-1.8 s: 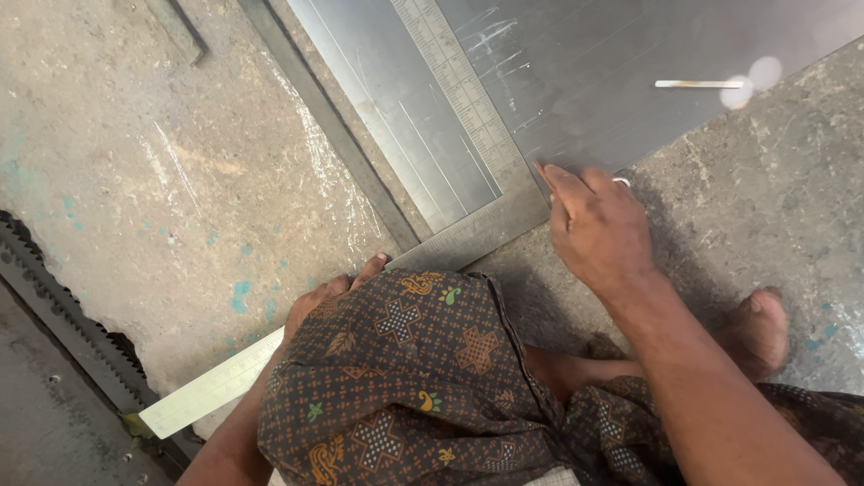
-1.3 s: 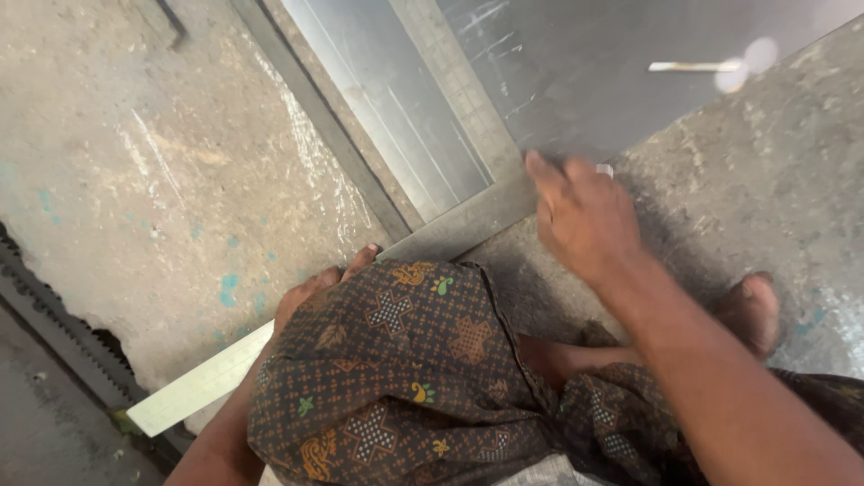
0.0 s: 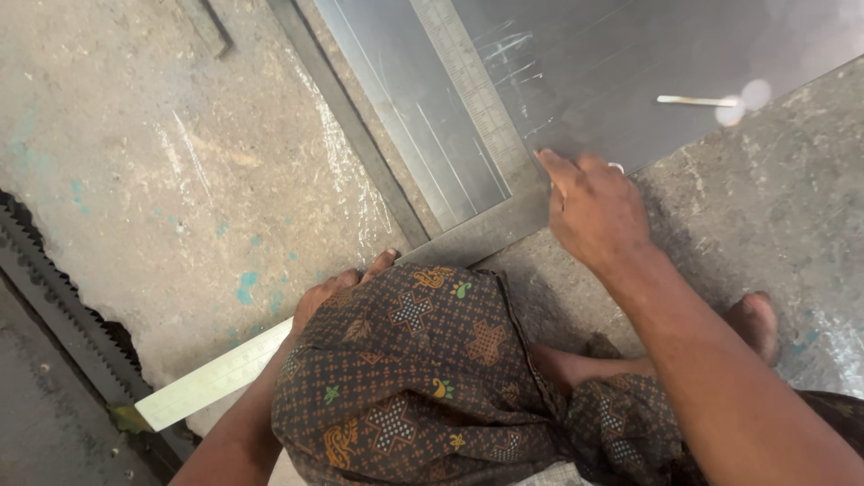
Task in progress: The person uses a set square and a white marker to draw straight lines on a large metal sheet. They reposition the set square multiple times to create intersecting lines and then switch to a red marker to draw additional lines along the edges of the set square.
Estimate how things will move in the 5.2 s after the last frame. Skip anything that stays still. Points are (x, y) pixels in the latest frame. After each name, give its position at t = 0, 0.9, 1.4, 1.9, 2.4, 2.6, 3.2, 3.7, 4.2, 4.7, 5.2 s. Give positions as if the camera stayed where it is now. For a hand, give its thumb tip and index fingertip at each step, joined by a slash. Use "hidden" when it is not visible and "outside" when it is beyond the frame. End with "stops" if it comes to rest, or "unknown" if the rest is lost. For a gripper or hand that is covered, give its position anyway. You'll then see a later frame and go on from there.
steel L-shaped set square: (527, 209) (516, 204) (416, 169) (230, 126) (233, 125) (221, 120) (224, 111) (221, 104) stops
flat red marker: (540, 157) (582, 243) (592, 244) (591, 226) (519, 173) (472, 171) (477, 183) stops
left hand: (391, 317)/(389, 253) (387, 314)/(383, 255) (324, 309)/(295, 292) (251, 302)/(225, 290) (246, 269)/(187, 241) (243, 270)/(189, 235) (229, 265)/(187, 228) (227, 264)/(187, 222) (225, 262)/(184, 222) stops
right hand: (558, 185)/(545, 153) (599, 252)/(596, 241) (609, 237)/(619, 219) (603, 240)/(601, 215) (504, 194)/(517, 160) (462, 195)/(473, 148) (458, 198)/(470, 158) (457, 191)/(470, 152) stops

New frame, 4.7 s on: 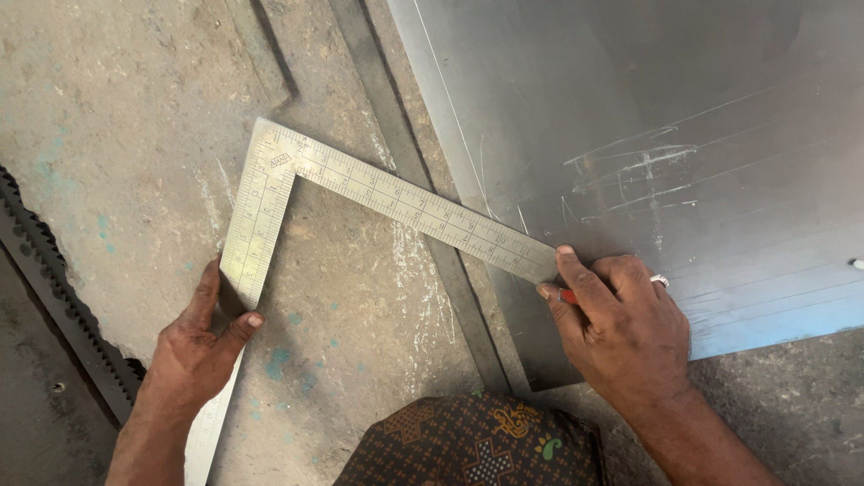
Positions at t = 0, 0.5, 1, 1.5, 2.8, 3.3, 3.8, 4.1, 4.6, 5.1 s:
flat red marker: (567, 296) (567, 295) (586, 288) (561, 217) (532, 303) (534, 305) (535, 305) (558, 243) (498, 208) hidden
right hand: (544, 301)/(565, 258) (543, 300)/(564, 258) (561, 300)/(577, 257) (582, 235)/(569, 211) (563, 311)/(549, 297) (563, 312)/(548, 298) (560, 308)/(553, 294) (582, 261)/(574, 246) (524, 227)/(516, 206) (523, 243)/(503, 204)

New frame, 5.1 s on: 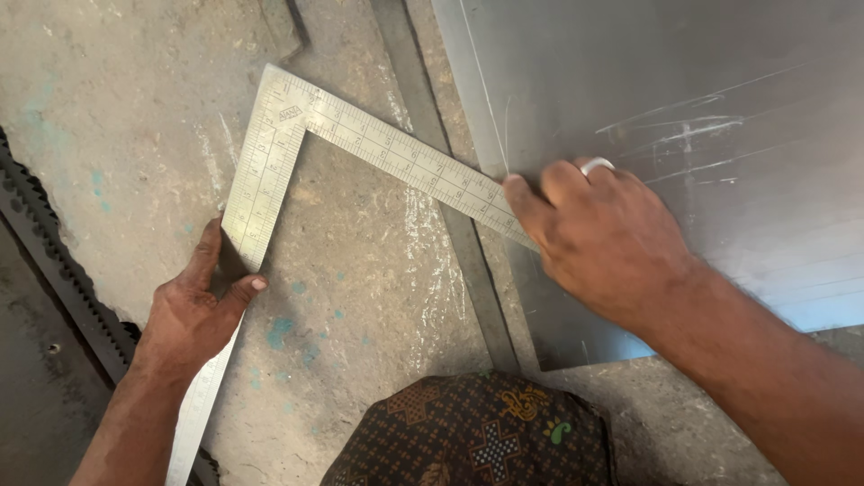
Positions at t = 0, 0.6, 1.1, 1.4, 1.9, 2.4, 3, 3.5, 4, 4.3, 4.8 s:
steel L-shaped set square: (285, 107) (291, 113) (285, 105) (279, 113) (313, 171) (322, 178) (321, 179) (325, 179) (320, 187) stops
flat red marker: hidden hidden (641, 221) (618, 327) (602, 360) (600, 357) (597, 357) (600, 356) hidden hidden hidden
left hand: (265, 280)/(219, 217) (267, 283)/(218, 225) (259, 286)/(211, 225) (255, 292)/(210, 227) (285, 340)/(242, 283) (294, 339)/(249, 284) (293, 343)/(251, 284) (297, 341)/(249, 285) (299, 349)/(251, 295) stops
right hand: (539, 219)/(520, 177) (528, 210)/(503, 171) (672, 261)/(652, 230) (640, 327)/(636, 311) (620, 367)/(624, 347) (615, 365)/(622, 346) (612, 364)/(616, 349) stops

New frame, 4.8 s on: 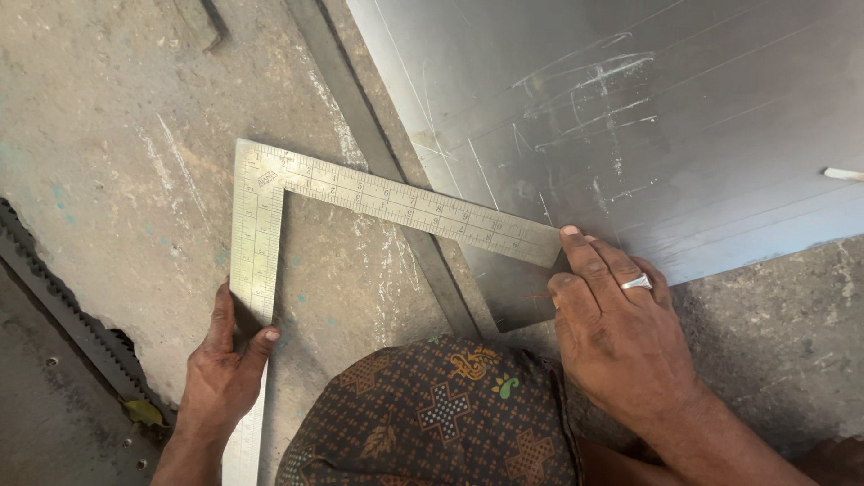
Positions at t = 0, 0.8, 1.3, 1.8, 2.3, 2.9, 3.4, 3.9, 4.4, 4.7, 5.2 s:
steel L-shaped set square: (261, 170) (262, 169) (260, 168) (265, 166) (267, 164) (267, 169) (275, 125) (498, 188) (566, 197) stops
flat red marker: hidden hidden hidden hidden hidden hidden (690, 366) (734, 386) stops
white chalk marker stick: (845, 174) (845, 174) (845, 174) (845, 174) (845, 174) (845, 174) (845, 174) (846, 208) (652, 300) (626, 290) (642, 264)
left hand: (274, 329)/(228, 280) (276, 327)/(229, 281) (280, 329)/(230, 279) (282, 328)/(231, 278) (281, 324)/(231, 279) (277, 329)/(229, 279) (267, 340)/(242, 311) (371, 351)/(347, 297) (393, 309)/(394, 238) (394, 302)/(396, 233) (393, 301)/(395, 234)
right hand: (557, 302)/(560, 286) (561, 300)/(562, 288) (570, 295)/(567, 282) (548, 236)/(518, 202) (644, 258)/(599, 224) (649, 247)/(602, 207) (764, 325)/(744, 285) (856, 228)/outside (653, 326)/(651, 303) (627, 309)/(623, 284) (647, 278)/(648, 263)

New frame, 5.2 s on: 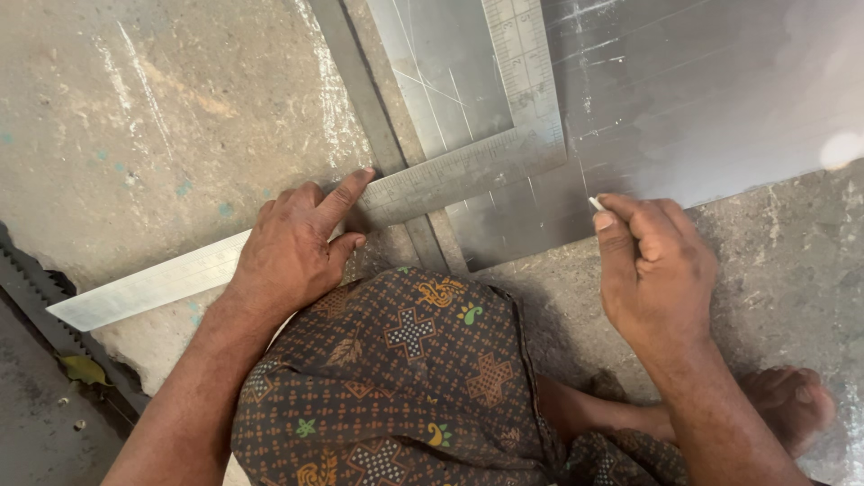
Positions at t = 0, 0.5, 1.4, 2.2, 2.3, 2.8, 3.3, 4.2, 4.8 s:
steel L-shaped set square: (536, 144) (539, 142) (545, 134) (546, 132) (545, 132) (546, 126) (549, 129) (547, 126) (535, 184)
flat red marker: (660, 297) (660, 297) (660, 297) (660, 297) (660, 297) (660, 297) (660, 297) (660, 297) (628, 302)
white chalk marker stick: (598, 205) (603, 200) (594, 193) (576, 183) (571, 176) (506, 224) (572, 173) (613, 139) (678, 151)
left hand: (360, 241)/(365, 172) (364, 239)/(371, 168) (374, 237)/(383, 162) (375, 236)/(382, 162) (374, 238)/(382, 162) (375, 236)/(384, 162) (374, 236)/(383, 162) (370, 237)/(378, 163) (365, 297)/(384, 220)
right hand: (602, 214)/(603, 202) (602, 209)/(606, 199) (596, 204)/(601, 195) (577, 193)/(582, 182) (570, 182)/(576, 170) (512, 240)/(523, 232) (569, 180)/(576, 171) (629, 157)/(629, 166) (667, 324)/(660, 306)

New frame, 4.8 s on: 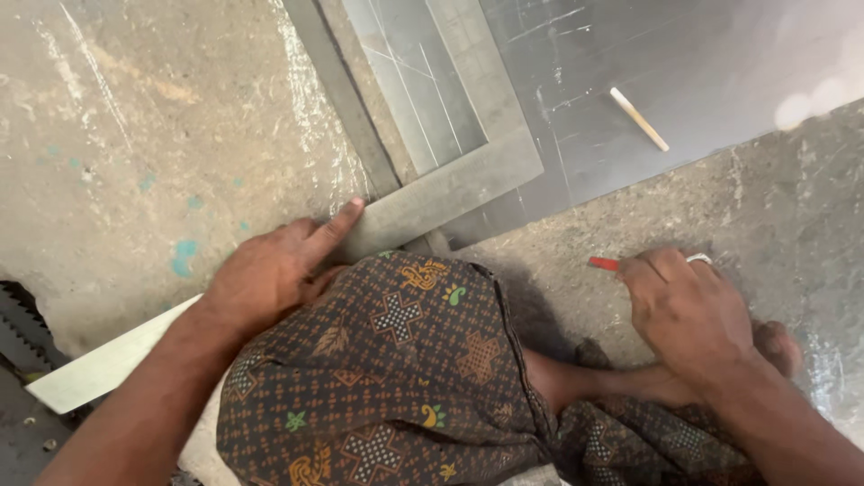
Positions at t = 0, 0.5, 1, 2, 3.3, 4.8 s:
steel L-shaped set square: (510, 157) (519, 165) (518, 166) (524, 162) outside (127, 69)
flat red marker: (606, 265) (628, 245) (604, 212) hidden (685, 135) hidden
white chalk marker stick: (640, 119) (640, 119) (640, 119) (640, 119) (650, 100) (719, 44)
left hand: (346, 281)/(361, 200) (353, 277)/(371, 199) (355, 277)/(371, 198) (336, 265)/(371, 194) (308, 197)/(263, 109) (307, 407)/(220, 363)
right hand: (642, 286)/(633, 270) (647, 260)/(644, 248) (618, 233)/(613, 224) (574, 187)/(559, 147) (667, 140)/(673, 139) (709, 81)/(715, 84)

